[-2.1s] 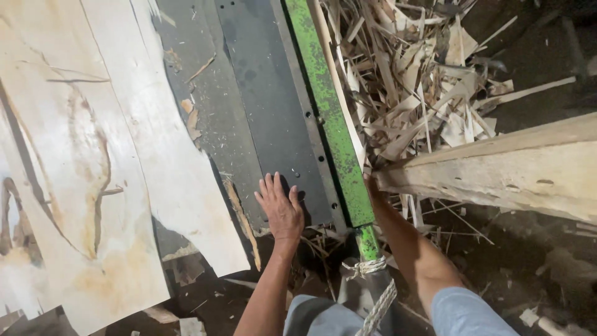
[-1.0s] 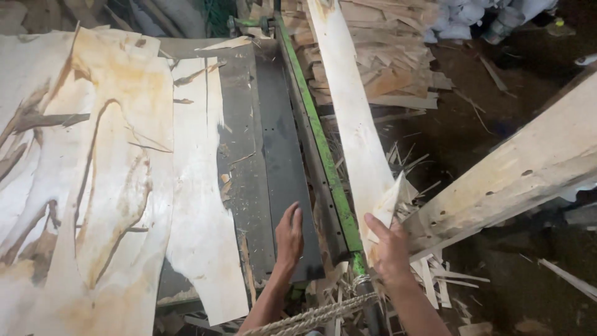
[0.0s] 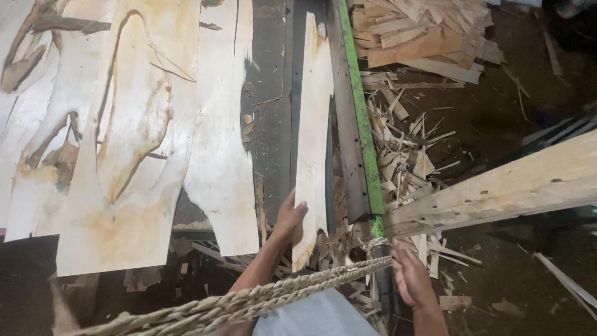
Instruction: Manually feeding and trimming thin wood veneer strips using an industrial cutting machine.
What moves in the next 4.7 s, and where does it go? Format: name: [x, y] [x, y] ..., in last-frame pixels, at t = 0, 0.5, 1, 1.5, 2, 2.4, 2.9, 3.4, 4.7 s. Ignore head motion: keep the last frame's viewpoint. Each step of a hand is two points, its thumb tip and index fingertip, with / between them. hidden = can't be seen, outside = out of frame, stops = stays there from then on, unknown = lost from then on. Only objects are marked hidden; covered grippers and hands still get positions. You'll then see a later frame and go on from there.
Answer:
long narrow veneer strip: [313, 131] [319, 129] [319, 123] [316, 126] [314, 126] [314, 128] [318, 128] [311, 129] [301, 144]
green cutter blade lever with black handle: [361, 112] [355, 119] [345, 121] [346, 126] [344, 128] [340, 128] [338, 132] [321, 131] [358, 137]
left hand: [306, 202]/[301, 186] [312, 228]/[303, 207] [316, 215]/[307, 196] [312, 214]/[303, 196] [310, 213]/[301, 195] [310, 212]/[301, 194] [311, 211]/[303, 193] [310, 206]/[301, 189] [292, 219]/[294, 213]
right hand: [397, 248]/[395, 241] [365, 278]/[371, 256] [358, 275]/[365, 255] [358, 274]/[366, 250] [357, 272]/[366, 249] [360, 273]/[365, 249] [351, 268]/[357, 253] [356, 261]/[361, 246] [343, 271]/[331, 259]

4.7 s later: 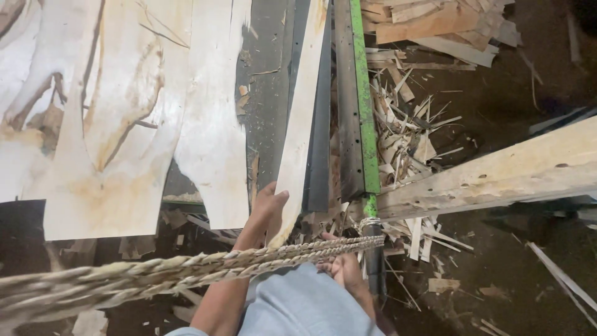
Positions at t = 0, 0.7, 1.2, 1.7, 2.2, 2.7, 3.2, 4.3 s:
long narrow veneer strip: [300, 117] [252, 134] [250, 122] [175, 123] [186, 136] [177, 142] [237, 124] [202, 145]
green cutter blade lever with black handle: [366, 93] [366, 93] [366, 93] [370, 112] [355, 113] [343, 115] [355, 99] [344, 81]
left hand: [287, 193]/[289, 188] [248, 164]/[223, 151] [252, 132]/[248, 126] [234, 138]/[223, 130] [251, 140]/[244, 139] [252, 144]/[245, 142] [252, 161]/[248, 151] [208, 144]/[217, 146]
right hand: [335, 248]/[324, 236] [360, 231]/[344, 223] [329, 238]/[323, 233] [360, 247]/[368, 220] [356, 247]/[369, 226] [334, 245]/[348, 231] [351, 250]/[364, 229] [349, 245]/[361, 235]

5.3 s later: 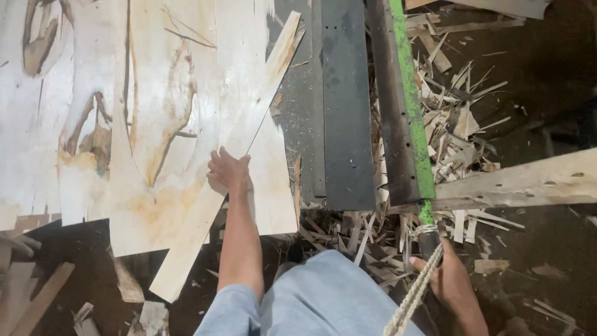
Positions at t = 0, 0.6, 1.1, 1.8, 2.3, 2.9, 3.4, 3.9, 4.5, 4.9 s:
long narrow veneer strip: [233, 149] [237, 165] [223, 135] [218, 144] [219, 175] [228, 236] [163, 222] hidden hidden hidden
green cutter blade lever with black handle: [411, 93] [417, 109] [414, 114] [394, 116] [436, 107] [402, 69] stops
left hand: [248, 155]/[220, 146] [236, 151]/[231, 149] [254, 124]/[251, 121] [256, 129]/[251, 128] [255, 159]/[253, 157] [267, 238]/[268, 234] [205, 233]/[205, 234] [184, 241]/[178, 220] [327, 180]/[320, 162] [343, 150]/[328, 133]
right hand: [413, 258]/[429, 241] [412, 260]/[430, 240] [405, 254]/[419, 236] [387, 249]/[401, 239] [431, 266]/[421, 248] [396, 246]/[397, 243] [333, 227]/[332, 229] [209, 257]/[210, 241] [322, 273]/[323, 272] [345, 246]/[344, 247]

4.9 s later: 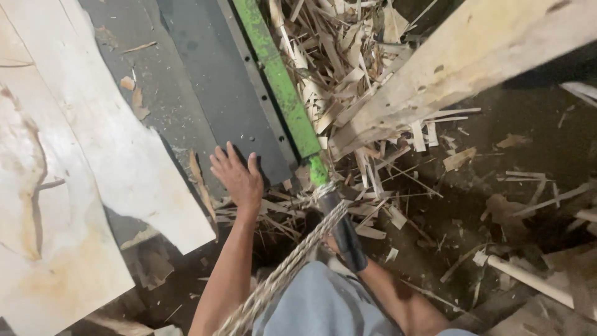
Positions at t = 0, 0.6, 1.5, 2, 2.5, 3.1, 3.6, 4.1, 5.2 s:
thin veneer offcut: [297, 61] [297, 61] [288, 59] [285, 65] [317, 7] hidden hidden hidden hidden
pale veneer sheet with forked end: [93, 112] [93, 112] [93, 112] [93, 112] [93, 112] [93, 112] [93, 112] [101, 111] [131, 121]
wide orange-stained veneer sheet with bark-edged hole: [23, 154] [23, 154] [23, 154] [23, 154] [23, 154] [23, 154] [33, 153] outside outside
left hand: [252, 155]/[228, 144] [257, 159]/[231, 147] [258, 158]/[234, 146] [259, 163]/[234, 153] [258, 181]/[224, 169] [136, 278]/[141, 273] [124, 264]/[141, 254] [7, 322]/[30, 312] [165, 258]/[173, 260]
right hand: [322, 231]/[324, 231] [303, 161]/[311, 148] [318, 172]/[312, 169] [334, 166]/[330, 163] [351, 104]/[343, 110] [274, 222]/[272, 216] [243, 224]/[242, 222] [224, 217]/[226, 214] [264, 206]/[263, 194]

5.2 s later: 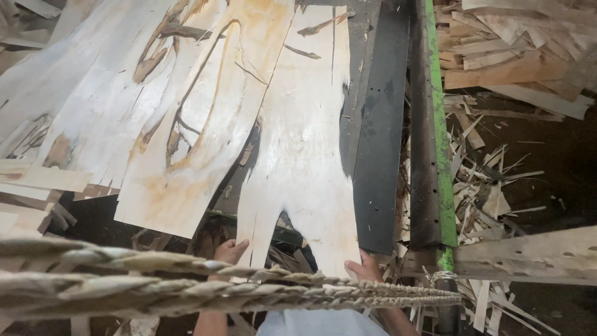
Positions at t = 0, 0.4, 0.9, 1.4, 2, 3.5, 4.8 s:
pale veneer sheet with forked end: [301, 140] [317, 133] [361, 115] [343, 145] [370, 138] [346, 140] [333, 132]
left hand: [247, 241]/[246, 247] [274, 252]/[271, 255] [289, 230]/[285, 231] [293, 219]/[290, 223] [361, 213]/[363, 199] [283, 233]/[282, 232] [251, 282]/[266, 272]
right hand: [346, 261]/[347, 251] [363, 296]/[369, 262] [393, 284]/[397, 271] [378, 285]/[383, 279] [373, 280]/[369, 277] [385, 287]/[385, 273] [346, 261]/[368, 239]

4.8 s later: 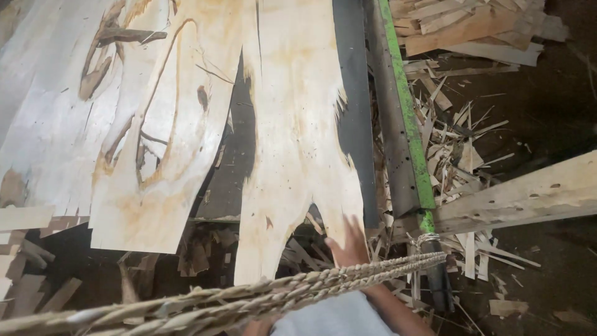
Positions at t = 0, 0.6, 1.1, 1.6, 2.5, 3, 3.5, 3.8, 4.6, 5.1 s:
green cutter blade lever with black handle: [407, 103] [407, 103] [407, 103] [407, 103] [405, 107] [405, 120] [411, 112] [394, 122] [385, 123] [400, 126]
pale veneer sheet with forked end: [297, 117] [295, 121] [305, 131] [316, 140] [316, 133] [318, 137] [315, 127] [321, 121] [312, 112] [320, 113]
left hand: [238, 279]/[250, 266] [221, 248]/[226, 250] [265, 237]/[266, 228] [269, 253]/[270, 235] [274, 234]/[272, 220] [275, 222]/[272, 209] [276, 208]/[276, 190] [279, 196]/[278, 183] [275, 192]/[275, 177] [277, 190]/[277, 174]
right hand: [328, 241]/[346, 216] [354, 254]/[350, 247] [365, 274]/[362, 276] [370, 295]/[373, 299] [428, 281]/[427, 257] [419, 284]/[427, 262] [428, 277]/[438, 256] [393, 279]/[407, 262] [399, 275]/[405, 253] [400, 266]/[414, 245]

